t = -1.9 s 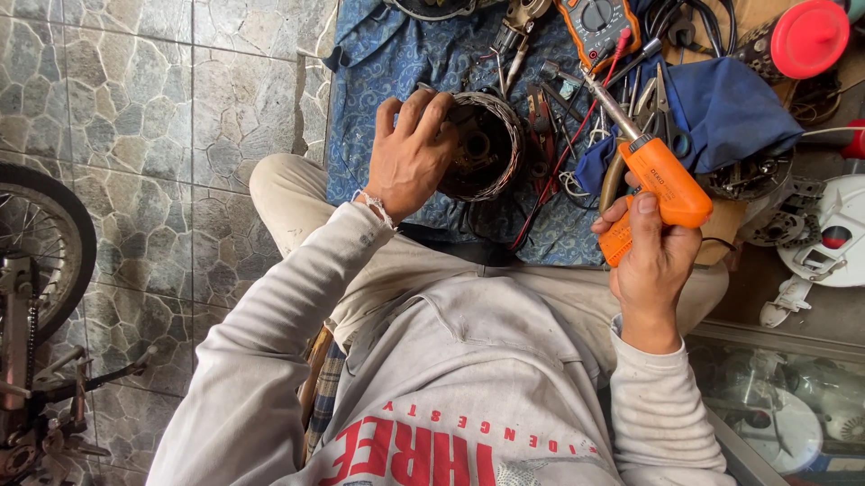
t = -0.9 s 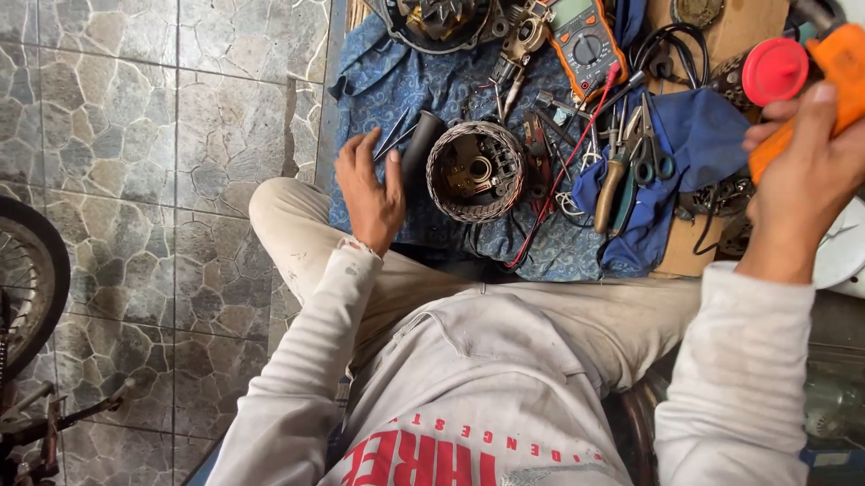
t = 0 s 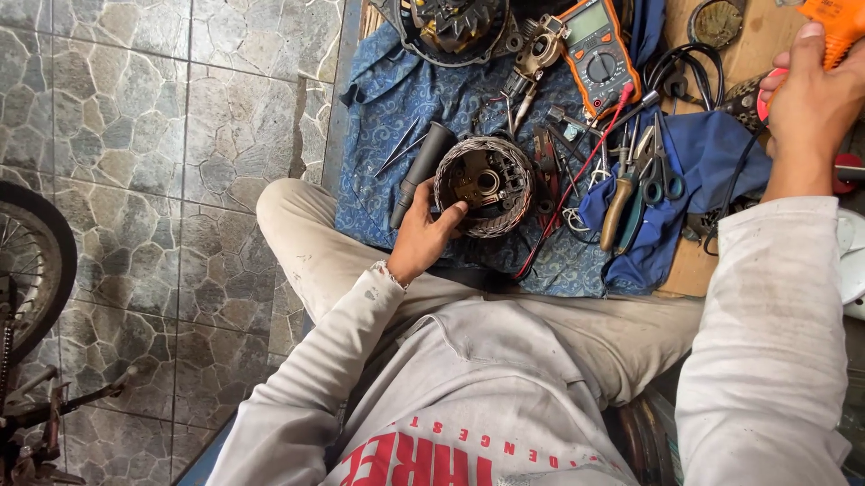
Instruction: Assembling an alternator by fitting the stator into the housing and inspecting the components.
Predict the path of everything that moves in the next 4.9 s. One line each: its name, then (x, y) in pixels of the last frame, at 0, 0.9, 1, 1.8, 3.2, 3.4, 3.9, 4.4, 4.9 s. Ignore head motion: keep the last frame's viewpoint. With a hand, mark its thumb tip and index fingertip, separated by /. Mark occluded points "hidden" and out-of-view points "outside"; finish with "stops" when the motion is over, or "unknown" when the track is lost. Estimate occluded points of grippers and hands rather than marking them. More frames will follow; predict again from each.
orange soldering gun: (835, 19) (815, 23) (813, 24) (797, 48) stops
black alternator housing with stator: (484, 186) (484, 188) (485, 188) (481, 186) (490, 206) (489, 207) (495, 171) (549, 97) (566, 124)
left hand: (459, 208)/(444, 180) (461, 209)/(444, 180) (461, 209)/(444, 180) (459, 210)/(447, 177) (461, 231)/(450, 177) (457, 230)/(446, 174) (452, 203)/(443, 134) (495, 102)/(530, 55) (518, 99)/(514, 48)
right hand: (819, 31)/(834, 20) (798, 30)/(815, 20) (793, 31)/(809, 21) (764, 67)/(809, 63) (516, 225)/(545, 161) (513, 229)/(544, 160) (606, 149)/(518, 171) (630, 73)/(600, 30) (641, 100)/(606, 68)

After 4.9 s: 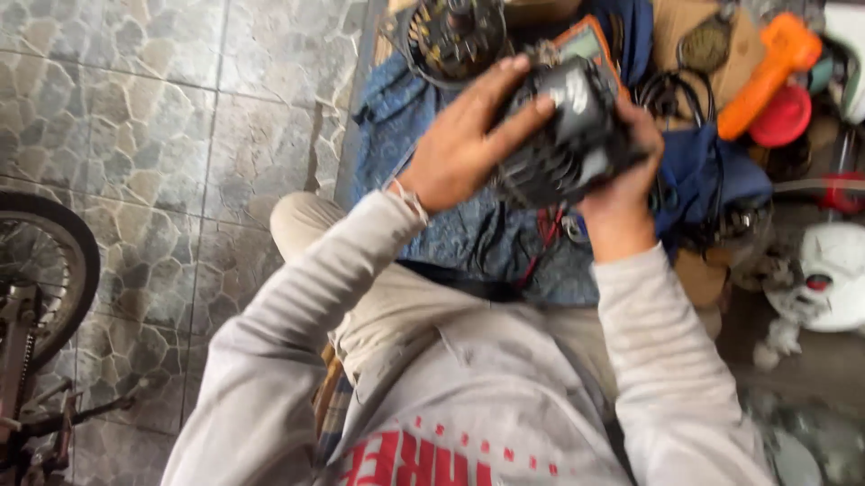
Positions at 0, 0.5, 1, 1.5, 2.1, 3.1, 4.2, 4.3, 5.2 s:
black alternator housing with stator: (561, 131) (536, 145) (542, 125) (549, 122) (529, 159) (493, 176) (493, 224) stops
left hand: (516, 107)/(514, 66) (495, 154)/(475, 114) (492, 154)/(486, 64) (494, 143)/(483, 66) (478, 169)/(451, 100) (457, 191)/(459, 120) (462, 228)/(473, 206) (464, 229)/(474, 210) (458, 234)/(473, 216)
right hand: (628, 112)/(596, 85) (615, 135)/(610, 69) (629, 94)/(617, 86) (639, 118)/(592, 89) (615, 177)/(623, 93) (570, 157)/(542, 191) (556, 180)/(547, 195) (553, 180)/(546, 213) (559, 195)/(559, 250)

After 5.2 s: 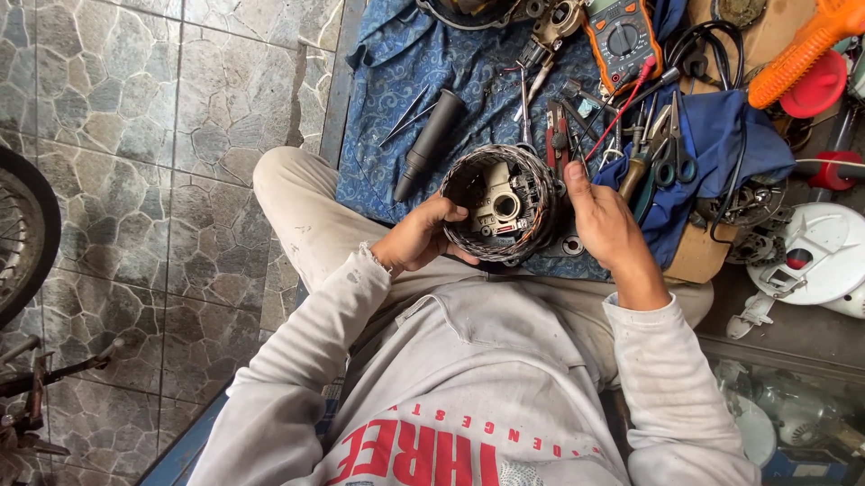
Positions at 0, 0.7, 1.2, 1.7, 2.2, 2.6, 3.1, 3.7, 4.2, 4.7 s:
black alternator housing with stator: (499, 204) (510, 200) (638, 91) (631, 88) (647, 108) (566, 139) (573, 129) (568, 150) (621, 79) (629, 78)
left hand: (466, 209)/(481, 188) (473, 232)/(472, 164) (542, 108)/outside (543, 117)/(556, 12) (456, 122)/(539, 45) (552, 178)/(494, 46) (516, 120)/(513, 65) (518, 105)/(518, 80) (554, 2)/outside outside
right hand: (577, 168)/(569, 225) (533, 247)/(537, 151) (561, 126)/(750, 41) (571, 149)/(780, 54) (613, 106)/(798, 134) (694, 157)/(613, 107) (629, 150)/(599, 105) (608, 149)/(585, 106) (763, 50)/outside (797, 32)/outside

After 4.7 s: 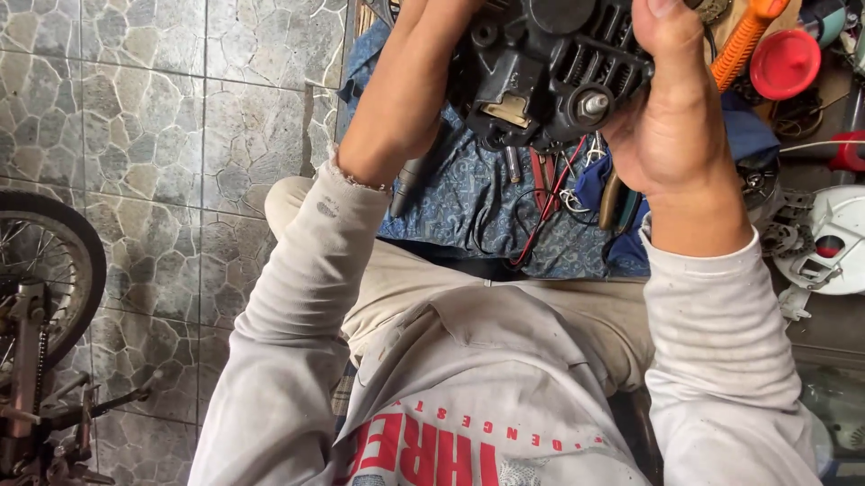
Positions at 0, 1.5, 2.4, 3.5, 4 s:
black alternator housing with stator: (547, 61) (517, 160) (499, 170) (475, 201) (464, 205)
left hand: outside (462, 153)/(476, 104) (451, 150)/(452, 143) (446, 187)/(438, 175) (444, 186)/(434, 172)
right hand: outside (562, 159)/(551, 133) (548, 123)/(515, 132) (404, 140)/(389, 125) (401, 126)/(402, 131)

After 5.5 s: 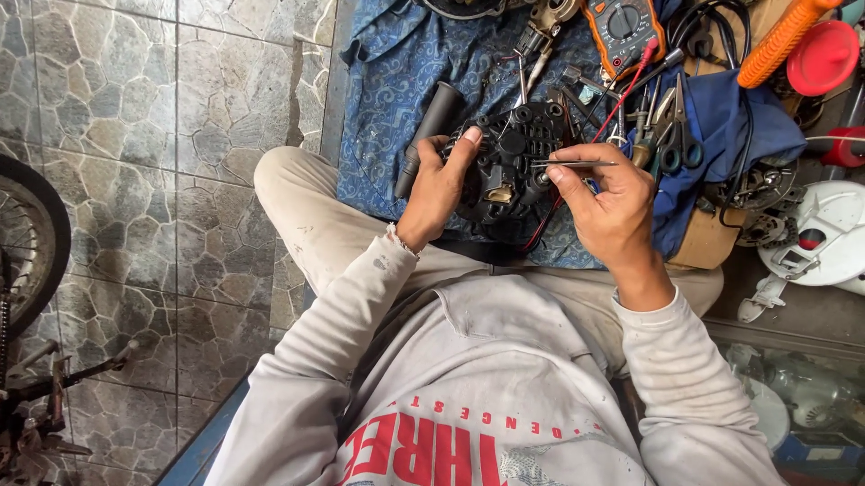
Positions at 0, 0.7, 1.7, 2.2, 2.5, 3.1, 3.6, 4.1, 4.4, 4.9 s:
black alternator housing with stator: (507, 162) (514, 161) (510, 161) (511, 162) (517, 165) (503, 198) (522, 180) (506, 180) (507, 187) (519, 185)
metal tweezers: (574, 163) (580, 164) (593, 167) (592, 166) (620, 159) (615, 152) (610, 147) (606, 177) (614, 191) (639, 187)
left hand: (476, 128)/(452, 140) (483, 130)/(449, 140) (508, 145)/(455, 144) (507, 142)/(456, 143) (493, 131)/(456, 138) (453, 135)/(492, 170) (444, 132)/(497, 157) (446, 140)/(503, 173) (452, 137)/(500, 163) (444, 143)/(512, 173)
right hand: (554, 165)/(560, 155) (559, 161)/(559, 157) (572, 166)/(574, 160) (573, 166)/(571, 161) (616, 164)/(612, 148) (552, 244)/(569, 134) (590, 123)/(585, 176) (561, 177)/(579, 163) (561, 200)/(582, 175) (582, 193)/(596, 169)

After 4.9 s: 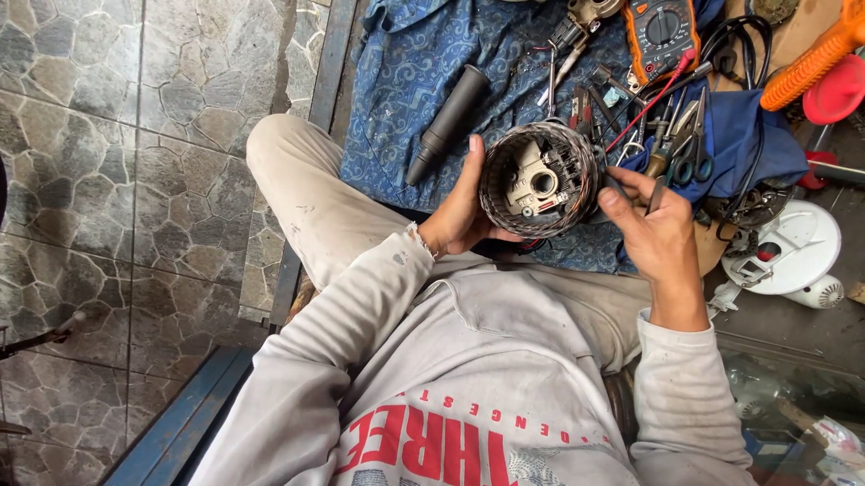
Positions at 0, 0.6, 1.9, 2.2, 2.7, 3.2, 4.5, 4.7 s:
black alternator housing with stator: (539, 180) (534, 185) (565, 199) (571, 197) (559, 192) (558, 191) (501, 163) (506, 167)
metal tweezers: (657, 194) (643, 151) (712, 193) (712, 186) (696, 171) (692, 170) hidden hidden
left hand: (476, 129)/(530, 166) (472, 170)/(542, 201) (516, 233)/(527, 220) (525, 237)/(540, 196) (522, 224)/(541, 206) (523, 219)/(547, 227) (477, 214)/(463, 160) (484, 212)/(474, 159)
right hand: (601, 194)/(615, 172) (610, 152)/(606, 144) (663, 172)/(661, 154) (665, 165)/(663, 148) (653, 156)/(646, 141) (650, 158)/(641, 144) (588, 142)/(590, 115) (604, 146)/(586, 142)

